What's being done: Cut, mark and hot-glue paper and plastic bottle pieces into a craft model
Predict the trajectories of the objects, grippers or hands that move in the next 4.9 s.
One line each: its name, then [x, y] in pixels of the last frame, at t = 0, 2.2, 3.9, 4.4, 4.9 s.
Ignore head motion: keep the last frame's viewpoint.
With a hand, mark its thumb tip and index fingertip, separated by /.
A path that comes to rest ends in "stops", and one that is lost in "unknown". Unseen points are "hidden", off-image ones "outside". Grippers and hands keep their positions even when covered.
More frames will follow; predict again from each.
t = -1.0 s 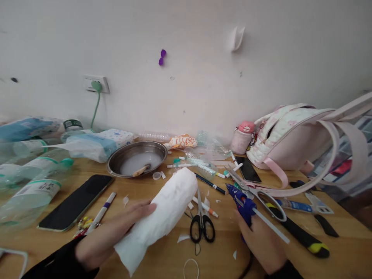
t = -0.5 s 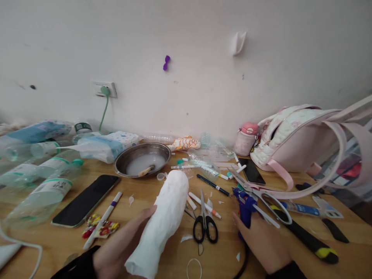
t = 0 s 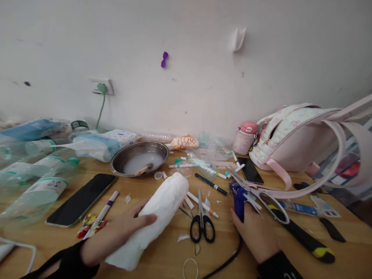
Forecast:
white paper-wrapped bottle: [152, 219] [130, 202] [132, 217] stops
blue hot glue gun: [239, 198] [229, 187] stops
small white paper scrap: hidden [271, 248] hidden [184, 227] [182, 226]
clear plastic piece with dark green outline: [186, 209] [184, 204] [171, 207] hidden hidden
left hand: [153, 210]/[160, 202] [133, 200]/[133, 186] [183, 217]/[181, 220] [187, 233]/[184, 225] [183, 218]/[183, 221]
right hand: [235, 208]/[240, 206] [188, 208]/[190, 212] unknown

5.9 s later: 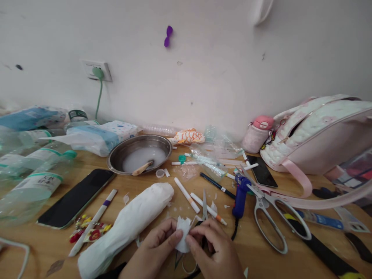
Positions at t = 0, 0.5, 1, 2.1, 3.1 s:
small white paper scrap: [183, 234] [186, 249] [184, 247] [182, 244] [187, 242]
left hand: [186, 233]/[184, 240] [188, 249]/[187, 234] [184, 233]/[177, 239] [183, 231]/[182, 230] [190, 254]/[190, 239]
right hand: [190, 237]/[187, 240] [187, 244]/[189, 256] [186, 248]/[189, 256] [188, 249]/[188, 260] [194, 228]/[192, 236]

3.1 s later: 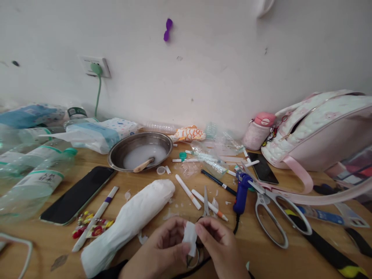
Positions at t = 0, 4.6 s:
left hand: [193, 249]/[192, 234] [168, 276]/[195, 265]
right hand: [196, 224]/[194, 232] [200, 262]/[195, 262]

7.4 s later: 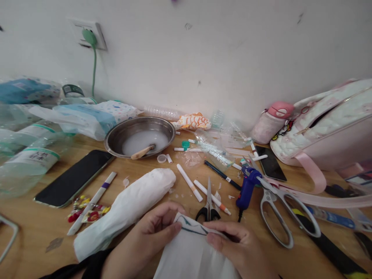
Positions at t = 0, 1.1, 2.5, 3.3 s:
clear plastic piece with dark green outline: [192, 226] [192, 236] hidden hidden
white tissue sheet: [193, 256] [194, 261] [180, 260] [175, 262]
left hand: [188, 221]/[185, 219] [185, 235]/[187, 224] [186, 245]/[188, 234] [191, 236]/[185, 234]
right hand: [206, 235]/[201, 227] [201, 243]/[200, 242] [194, 257]/[190, 242] [204, 248]/[193, 244]

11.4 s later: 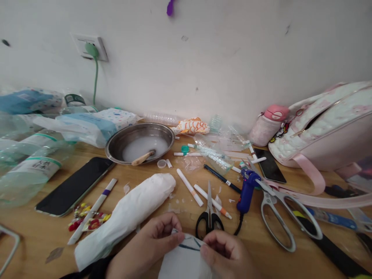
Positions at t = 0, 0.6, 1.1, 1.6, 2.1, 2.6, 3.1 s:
small black-handled scissors: [209, 215] [209, 215] [209, 215] [209, 215] [209, 215] [210, 217] [221, 215]
clear plastic piece with dark green outline: [189, 243] [194, 246] [192, 250] [191, 241] [192, 242] [195, 245] [192, 247]
white tissue sheet: [185, 263] [194, 267] [189, 271] [189, 267] [179, 267] [186, 273] [189, 277]
left hand: [192, 235]/[177, 239] [193, 247]/[176, 241] [190, 255]/[174, 240] [192, 243]/[181, 238] [190, 234]/[185, 231] [187, 242]/[192, 250] [185, 253]/[191, 240]
right hand: [198, 247]/[201, 252] [204, 240]/[203, 243] [200, 256]/[201, 252] [202, 245]/[205, 249] [197, 253]/[203, 261] [210, 222]/[213, 231] [218, 226]/[219, 229]

